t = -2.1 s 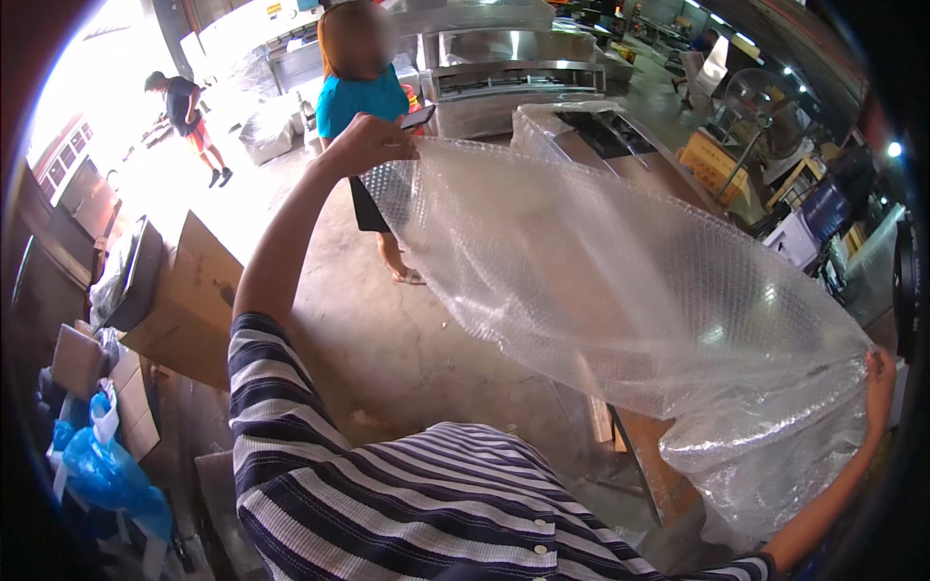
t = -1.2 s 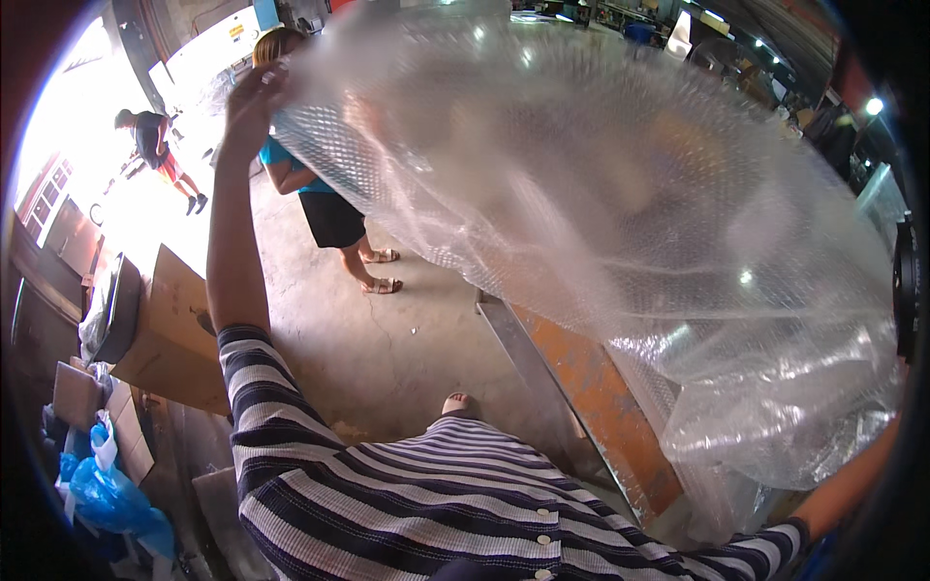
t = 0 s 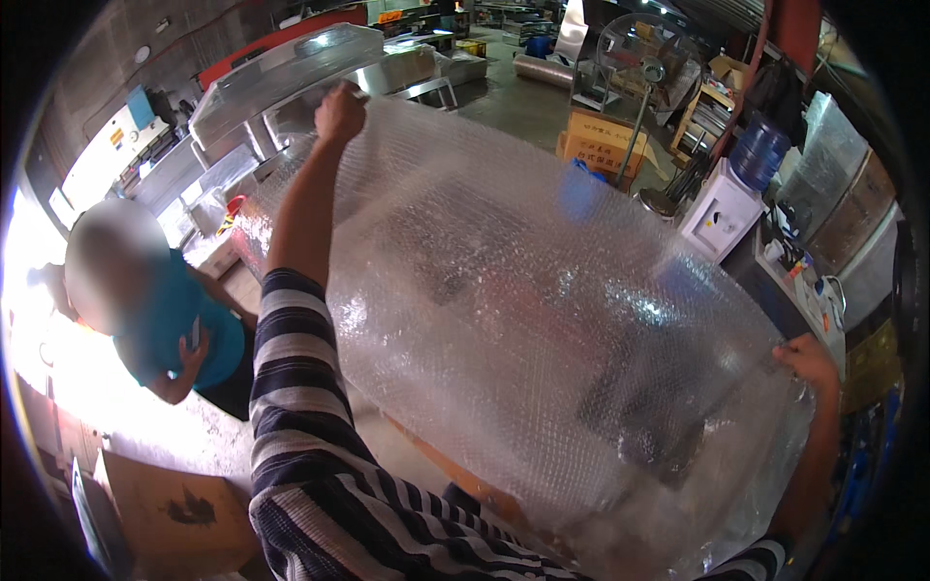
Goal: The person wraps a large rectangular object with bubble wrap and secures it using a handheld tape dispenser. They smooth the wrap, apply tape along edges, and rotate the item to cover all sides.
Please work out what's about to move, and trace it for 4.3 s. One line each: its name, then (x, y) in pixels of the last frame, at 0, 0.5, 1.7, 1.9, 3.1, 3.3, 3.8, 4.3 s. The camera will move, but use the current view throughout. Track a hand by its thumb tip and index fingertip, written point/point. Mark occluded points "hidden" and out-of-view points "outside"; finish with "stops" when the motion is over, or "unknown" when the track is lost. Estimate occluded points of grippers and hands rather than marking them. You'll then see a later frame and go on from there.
clear bubble wrap sheet: (530, 327) (518, 276) (604, 389) (669, 438) (817, 526) hidden (811, 531) (807, 509)
left hand: (367, 96)/(355, 87) (435, 159)/(422, 150) (362, 500)/(369, 495) (403, 504)/(409, 493) (715, 575)/(711, 561) outside outside outside
right hand: (778, 354)/(787, 364) (712, 340)/(728, 353) (855, 366)/(872, 331) (872, 434)/(874, 429) (853, 383)/(852, 364) (839, 437)/(840, 417) (816, 425)/(813, 413) (785, 426)/(775, 425)

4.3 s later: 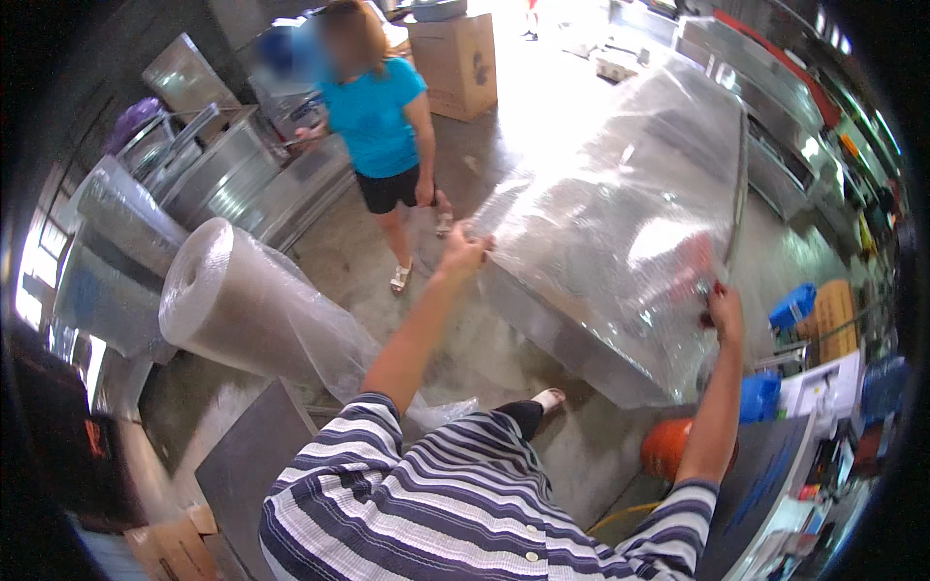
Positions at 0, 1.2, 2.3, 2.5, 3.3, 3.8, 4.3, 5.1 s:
clear bubble wrap sheet: (639, 211) (663, 257) (663, 257) (663, 257) (659, 243) (676, 232) (670, 249) (662, 257)
red handheld tape dispenser: (703, 270) (531, 393) hidden hidden hidden hidden hidden hidden
left hand: (489, 237)/(478, 226) (594, 475)/(570, 464) (397, 310)/(396, 302) (440, 222)/(426, 212) (481, 149)/(482, 139) (514, 80)/(523, 76) (459, 230)/(463, 217) (617, 398)/(645, 372)
right hand: (708, 284)/(703, 284) (571, 389)/(554, 379) (607, 438)/(600, 441) (677, 423)/(666, 420) (705, 343)/(697, 341) (631, 351)/(644, 335) (679, 392)/(678, 387) (680, 394)/(689, 375)

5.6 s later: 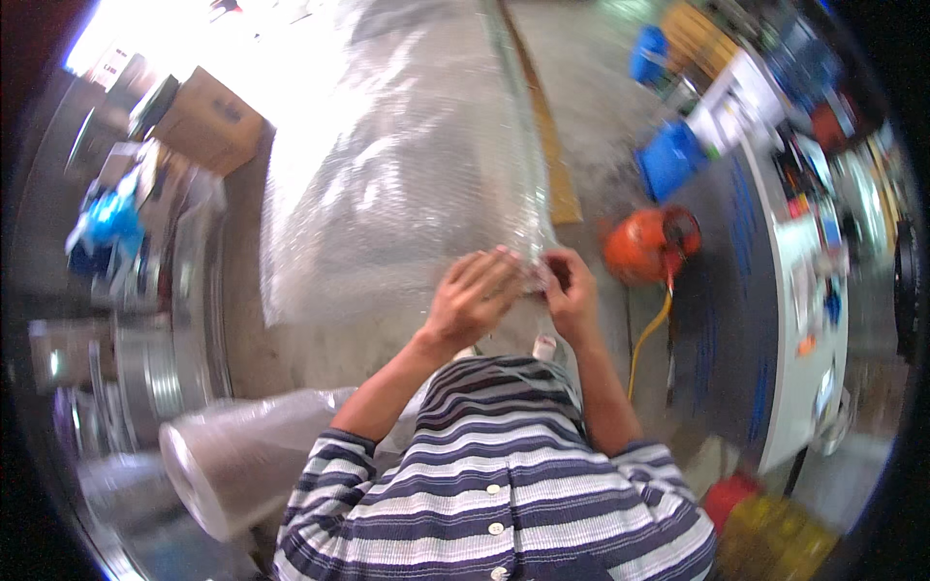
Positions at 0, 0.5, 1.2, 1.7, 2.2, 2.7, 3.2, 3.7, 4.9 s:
clear bubble wrap sheet: (407, 145) (382, 142) (504, 79) (504, 79) (504, 79) (504, 79) (430, 34) (412, 50) (411, 50)
left hand: (511, 293)/(520, 277) (328, 255)/(310, 216) (273, 287)/(285, 255) (218, 164)/(221, 167) (291, 17)/(296, 17) outside outside outside outside
right hand: (544, 269)/(544, 254) (467, 248)/(477, 196) (428, 142)/(455, 126) (368, 2)/outside outside outside outside outside outside

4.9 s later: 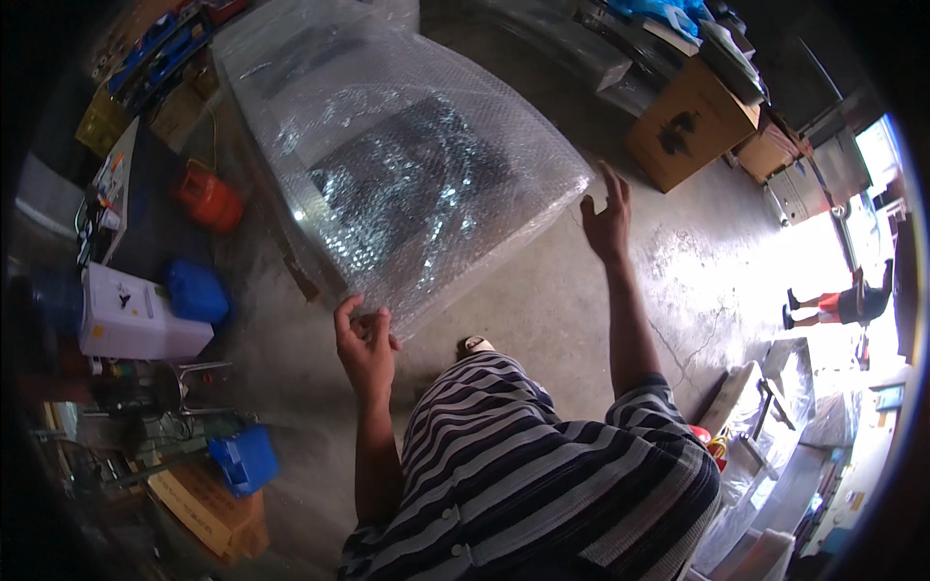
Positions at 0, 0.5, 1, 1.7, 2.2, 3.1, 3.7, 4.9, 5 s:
clear bubble wrap sheet: (385, 145) (369, 137) (346, 124) stops
left hand: (384, 309)/(364, 299) (357, 330)/(354, 321) (373, 277)/(332, 262) (339, 155)/(304, 147) (326, 167)/(289, 163) (408, 139)/(357, 145) (427, 98)/(426, 119) (423, 155)/(421, 178) (405, 138)/(412, 156)
right hand: (589, 197)/(602, 163) (585, 182)/(579, 166) (554, 138)/(554, 105) (429, 92)/(428, 66) (405, 78)/(399, 55) (415, 66)/(413, 67) (246, 62)/(227, 72) (300, 15)/(282, 17) (294, 12)/(278, 14)

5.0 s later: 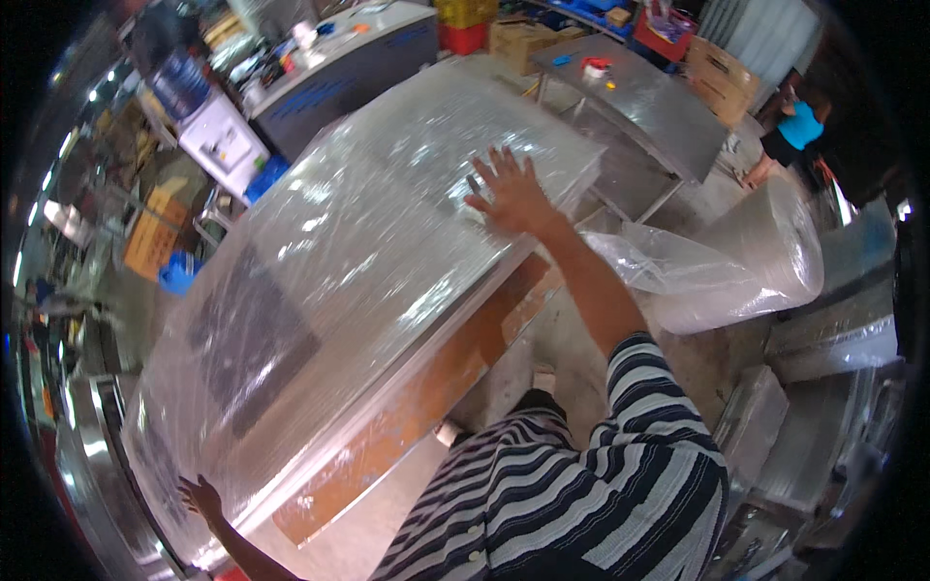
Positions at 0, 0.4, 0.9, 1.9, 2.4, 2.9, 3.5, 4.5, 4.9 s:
left hand: (201, 471)/(183, 475) (363, 259)/(321, 255) (401, 271)/(349, 261) (403, 276)/(362, 297) unknown
right hand: (460, 205)/(468, 164) (465, 216)/(467, 179) (434, 114)/(416, 92) (436, 119)/(401, 123) (411, 132)/(377, 137) (371, 138)/(350, 134) (367, 128)/(341, 127) (489, 120)/(447, 118) (520, 85)/(517, 83)

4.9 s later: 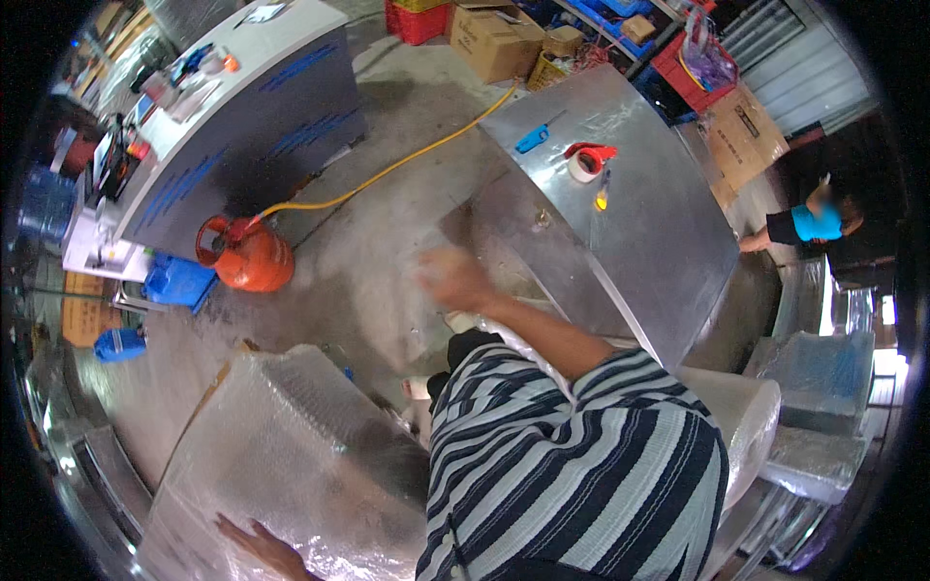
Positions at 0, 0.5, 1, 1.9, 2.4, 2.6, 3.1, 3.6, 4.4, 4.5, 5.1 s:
red handheld tape dispenser: (587, 160) (581, 164) (561, 150) (484, 408) (428, 445) (413, 449) (413, 429) (420, 419) (473, 366) (471, 358) (425, 354)
left hand: (258, 523)/(230, 520) (316, 477)/(262, 474) (467, 428)/(442, 408) (439, 434)/(433, 427) (305, 534)/(297, 533) (317, 518)/(296, 525) unknown
right hand: (414, 284)/(414, 264) (581, 140)/(568, 154) (581, 143)/(562, 146) (508, 398)/(482, 393) (440, 439)/(433, 427) (421, 442)/(423, 429) (414, 428)/(420, 417) (409, 430)/(419, 417) (466, 375)/(464, 354) (466, 363)/(470, 343) (435, 350)/(423, 343)

